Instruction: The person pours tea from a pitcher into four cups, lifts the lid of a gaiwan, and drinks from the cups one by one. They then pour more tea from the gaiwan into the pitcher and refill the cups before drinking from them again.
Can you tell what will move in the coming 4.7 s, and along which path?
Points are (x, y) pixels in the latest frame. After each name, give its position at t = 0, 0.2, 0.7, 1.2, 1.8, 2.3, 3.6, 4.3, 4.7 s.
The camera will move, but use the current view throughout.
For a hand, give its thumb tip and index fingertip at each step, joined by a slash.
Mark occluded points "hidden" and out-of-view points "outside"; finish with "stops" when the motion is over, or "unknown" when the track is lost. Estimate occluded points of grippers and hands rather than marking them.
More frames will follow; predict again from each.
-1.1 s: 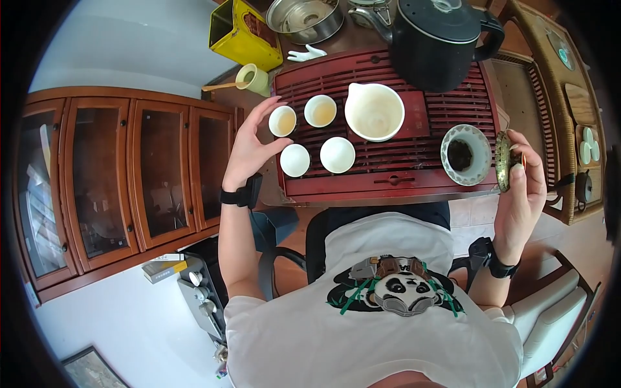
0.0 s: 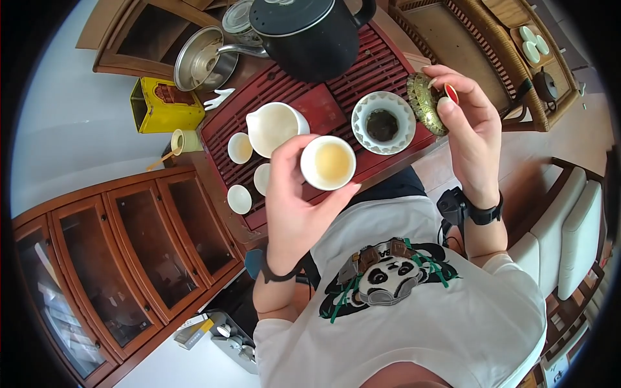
small teacup with white interior: (328, 163) (346, 145) (364, 128) (356, 118) (192, 171) (216, 168) stops
small teacup with white interior: (240, 148) (240, 148) (240, 148) (240, 148) (240, 148) (240, 148) (203, 150) (356, 133) (367, 124)
left hand: (354, 187)/(314, 136) (367, 167)/(335, 121) (366, 146)/(369, 99) (363, 144)/(374, 102) (211, 176)/(187, 153) (231, 174)/(215, 155) (231, 165)/(197, 129) (373, 158)/(347, 105) (373, 149)/(376, 100)

